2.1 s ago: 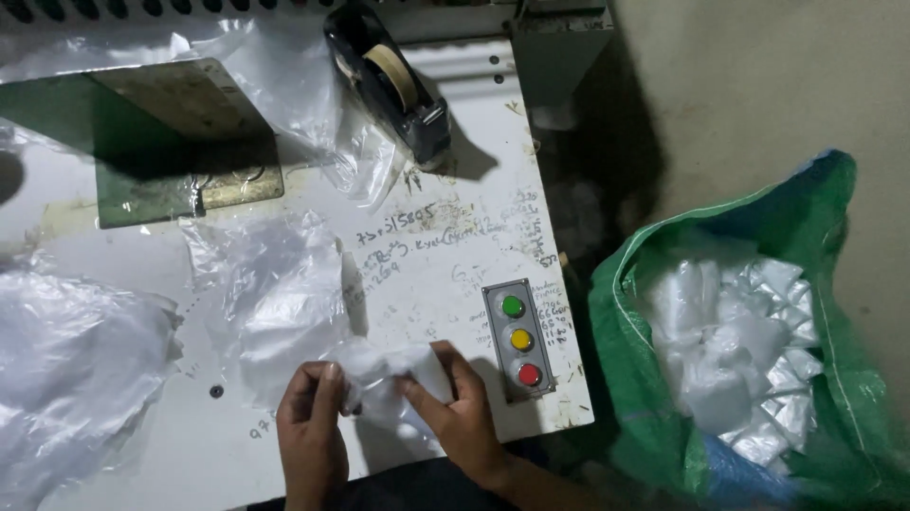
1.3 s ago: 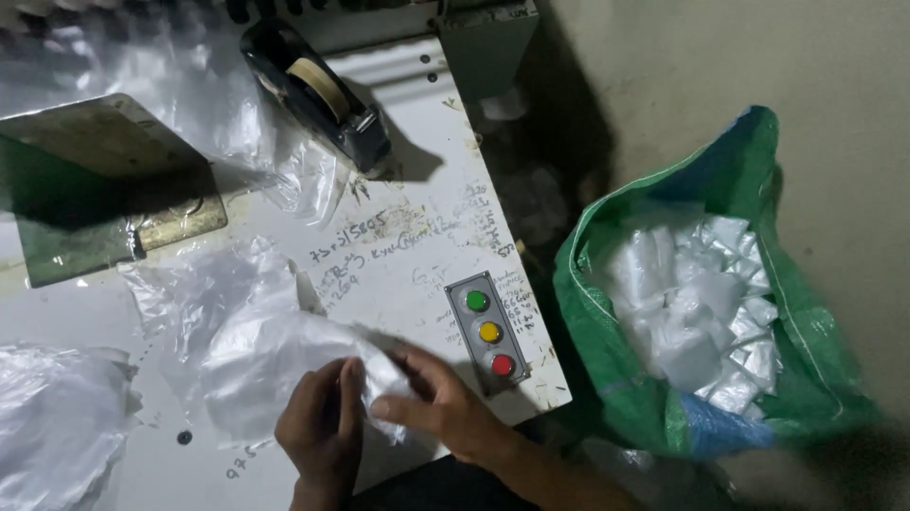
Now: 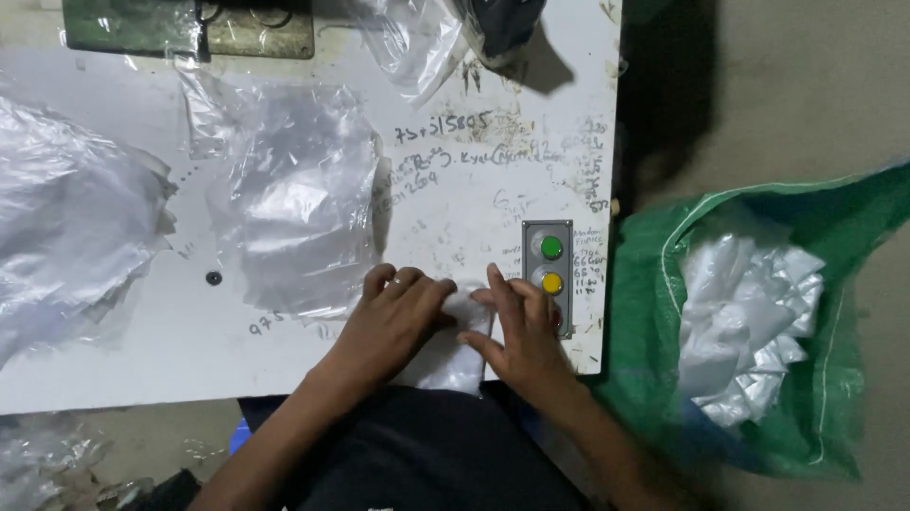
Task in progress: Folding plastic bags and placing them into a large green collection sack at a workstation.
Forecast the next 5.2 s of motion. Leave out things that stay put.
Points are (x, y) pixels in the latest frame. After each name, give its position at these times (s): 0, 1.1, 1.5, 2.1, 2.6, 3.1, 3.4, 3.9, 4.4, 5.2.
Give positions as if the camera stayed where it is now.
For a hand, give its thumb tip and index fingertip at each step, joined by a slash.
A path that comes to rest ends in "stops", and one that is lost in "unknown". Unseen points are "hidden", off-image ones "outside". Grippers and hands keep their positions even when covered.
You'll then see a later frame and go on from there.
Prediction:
bundle of clear plastic bags: (449, 341) (415, 277) (417, 267) (473, 312) (588, 277) hidden hidden hidden hidden hidden
bundle of clear plastic bags: (303, 206) (303, 206) (303, 206) (303, 206) (303, 207) (317, 190) (391, 380) (382, 362) (408, 292) (420, 278)
left hand: (447, 316)/(449, 295) (437, 310)/(427, 323) (449, 298)/(439, 311) (465, 303)/(455, 300) (307, 201)/(196, 117) (309, 238)/(282, 207) (353, 398)/(363, 381) (325, 344)/(294, 323) (103, 209)/(100, 195) (69, 243)/(28, 257)
right hand: (463, 339)/(489, 274) outside (547, 48)/(558, 91) (486, 279)/(506, 261) (601, 265)/(619, 268) (596, 289)/(641, 268) (397, 398)/(376, 374) (401, 368)/(405, 357) (370, 313)/(393, 270) (385, 288)/(412, 253)

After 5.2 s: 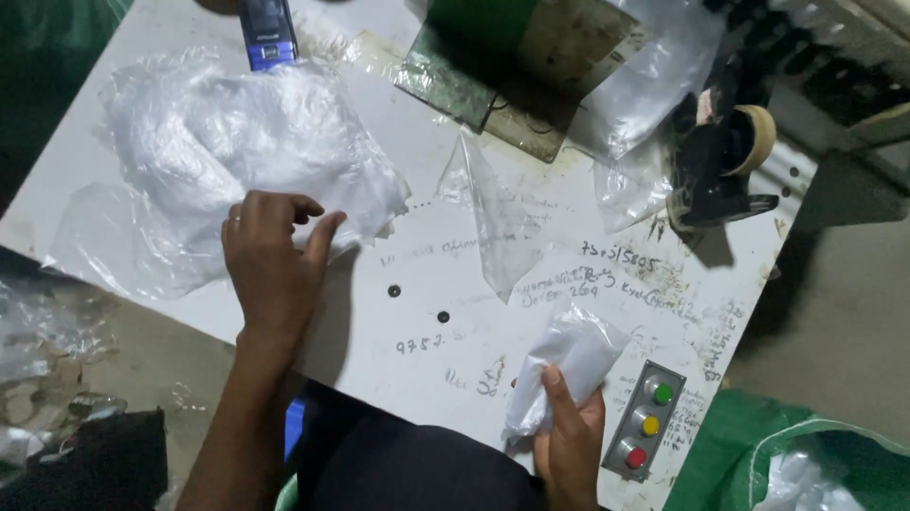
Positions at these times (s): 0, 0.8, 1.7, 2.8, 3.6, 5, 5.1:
bundle of clear plastic bags: (566, 369) (566, 379) (531, 385) (533, 371) (569, 366) (516, 414) (515, 415)
single clear plastic bag: hidden (361, 218) (367, 305) (498, 341) (569, 365) hidden hidden
left hand: (337, 214)/(311, 213) (367, 241)/(353, 248) (310, 311)/(308, 325) (540, 364)/(536, 364) (560, 381)/(567, 368) (508, 377)/(514, 365) (505, 378)/(501, 371)
right hand: (550, 369)/(566, 344) (549, 382)/(570, 354) (512, 389)/(528, 364) (526, 410)/(531, 377) (592, 390)/(603, 373) (526, 402)/(536, 369) (527, 396)/(530, 385)

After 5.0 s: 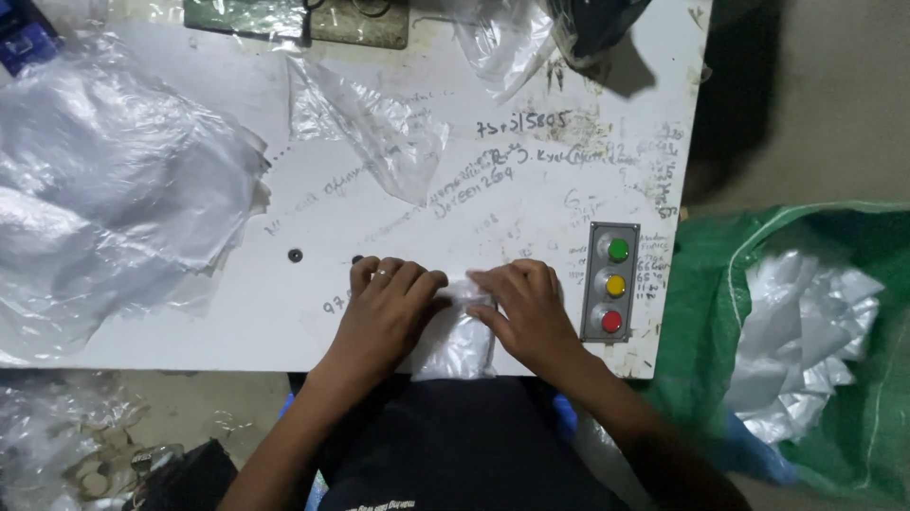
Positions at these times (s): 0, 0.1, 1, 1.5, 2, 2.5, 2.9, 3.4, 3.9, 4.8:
bundle of clear plastic bags: (455, 329) (453, 330) (400, 287) (420, 274) (470, 291) (470, 291) (868, 323) hidden hidden hidden
bundle of clear plastic bags: hidden hidden hidden hidden (499, 1) (499, 1) (499, 1) (499, 1) outside (535, 331)
bundle of clear plastic bags: hidden hidden hidden hidden hidden hidden hidden outside outside (378, 149)
left hand: (440, 296)/(440, 283) (435, 299)/(430, 293) (418, 326)/(413, 326) (455, 319)/(448, 325) (472, 309)/(463, 310) (446, 296)/(444, 271) (426, 264)/(425, 246) outside outside (423, 251)/(347, 182)
right hand: (469, 313)/(469, 277) (465, 307)/(470, 294) outside (625, 98)/(628, 131) (487, 280)/(497, 309) (477, 288)/(504, 245) (867, 341)/(888, 351) (530, 63)/(543, 55) outside (608, 373)/(586, 331)

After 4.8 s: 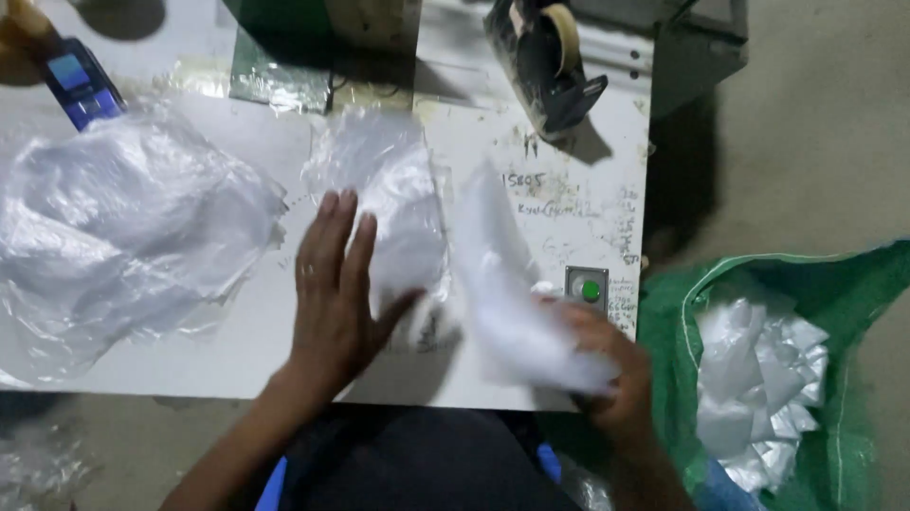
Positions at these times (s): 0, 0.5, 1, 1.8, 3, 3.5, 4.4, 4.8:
bundle of clear plastic bags: (519, 298) (416, 402) (425, 369) (486, 347) (487, 354) (564, 335) (549, 332) (540, 316)
single clear plastic bag: hidden hidden hidden hidden (306, 301) (417, 342) (486, 337) (492, 322)
left hand: (424, 285)/(369, 221) (414, 394)/(391, 437) (440, 373)/(443, 349) (207, 244)/(213, 272) (287, 282)/(293, 287) (394, 307)/(406, 349) (561, 383)/(556, 371) (487, 373)/(500, 334)
right hand: (582, 377)/(562, 350) (442, 479)/(424, 414) (449, 388)/(454, 346) (496, 354)/(508, 325) (490, 362)/(502, 334) (506, 351)/(509, 336) (505, 368)/(501, 371) (542, 336)/(524, 317)

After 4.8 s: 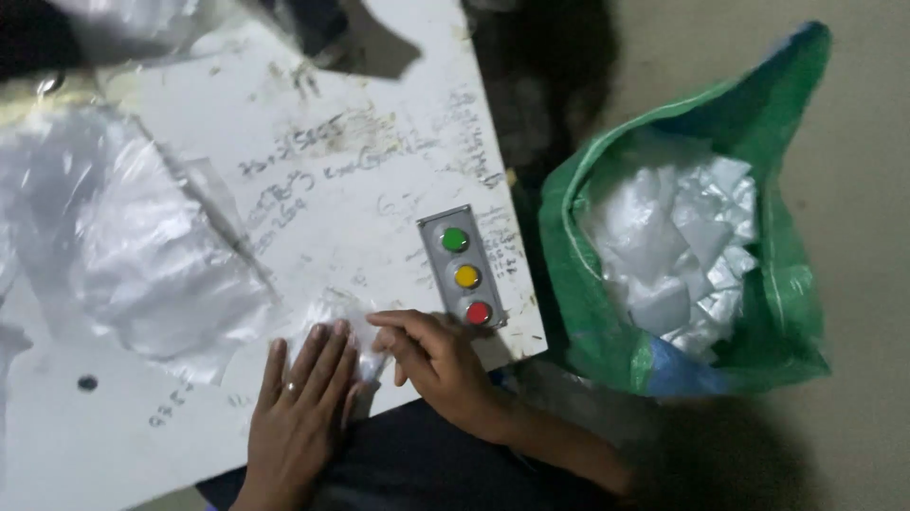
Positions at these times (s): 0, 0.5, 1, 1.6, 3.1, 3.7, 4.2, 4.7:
bundle of clear plastic bags: (338, 343) (329, 368) (341, 337) (353, 359) (253, 334) (308, 319) (430, 304) hidden
bundle of clear plastic bags: (156, 248) (156, 248) (156, 248) (156, 248) (156, 248) (156, 248) (156, 248) (140, 232)
left hand: (362, 383)/(356, 338) (323, 380)/(313, 346) (329, 326)/(326, 323) (317, 341)/(325, 337) (293, 370)/(281, 385) (341, 348)/(336, 351) (219, 366)/(224, 351) (119, 240)/(111, 259)
right hand: (388, 337)/(368, 317) (330, 344)/(331, 324) (366, 399)/(351, 356) (371, 383)/(370, 338) outside/(346, 20) (363, 331)/(380, 350) (430, 303)/(450, 277) (559, 294)/(570, 287)

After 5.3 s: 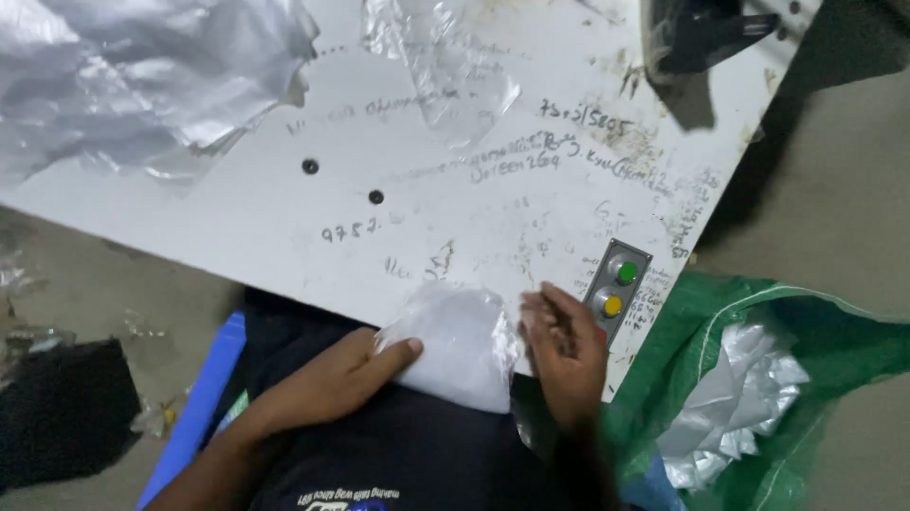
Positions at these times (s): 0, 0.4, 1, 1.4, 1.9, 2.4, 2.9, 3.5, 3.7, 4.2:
bundle of clear plastic bags: (452, 345) (450, 368) (489, 295) (548, 287) (534, 285) (526, 287) (504, 288) (452, 309) (465, 285) (490, 287)
single clear plastic bag: hidden hidden hidden hidden (284, 102) (304, 159) (344, 210) (383, 260) (430, 237) (445, 249)
left hand: (419, 341)/(394, 374) (430, 382)/(420, 351) (468, 314)/(482, 267) (223, 73)/(216, 79) (279, 114)/(261, 131) (324, 151)/(309, 160) (413, 235)/(404, 227) (460, 265)/(447, 268) (466, 320)/(459, 310) (476, 296)/(473, 291)
right hand: (532, 319)/(543, 286) (505, 376)/(459, 338) (473, 325)/(475, 290) (529, 289)/(559, 255) (515, 288)/(538, 257) (507, 290)/(527, 261) (479, 309)/(494, 289) (466, 314)/(462, 270) (514, 290)/(517, 250) (515, 328)/(524, 329)

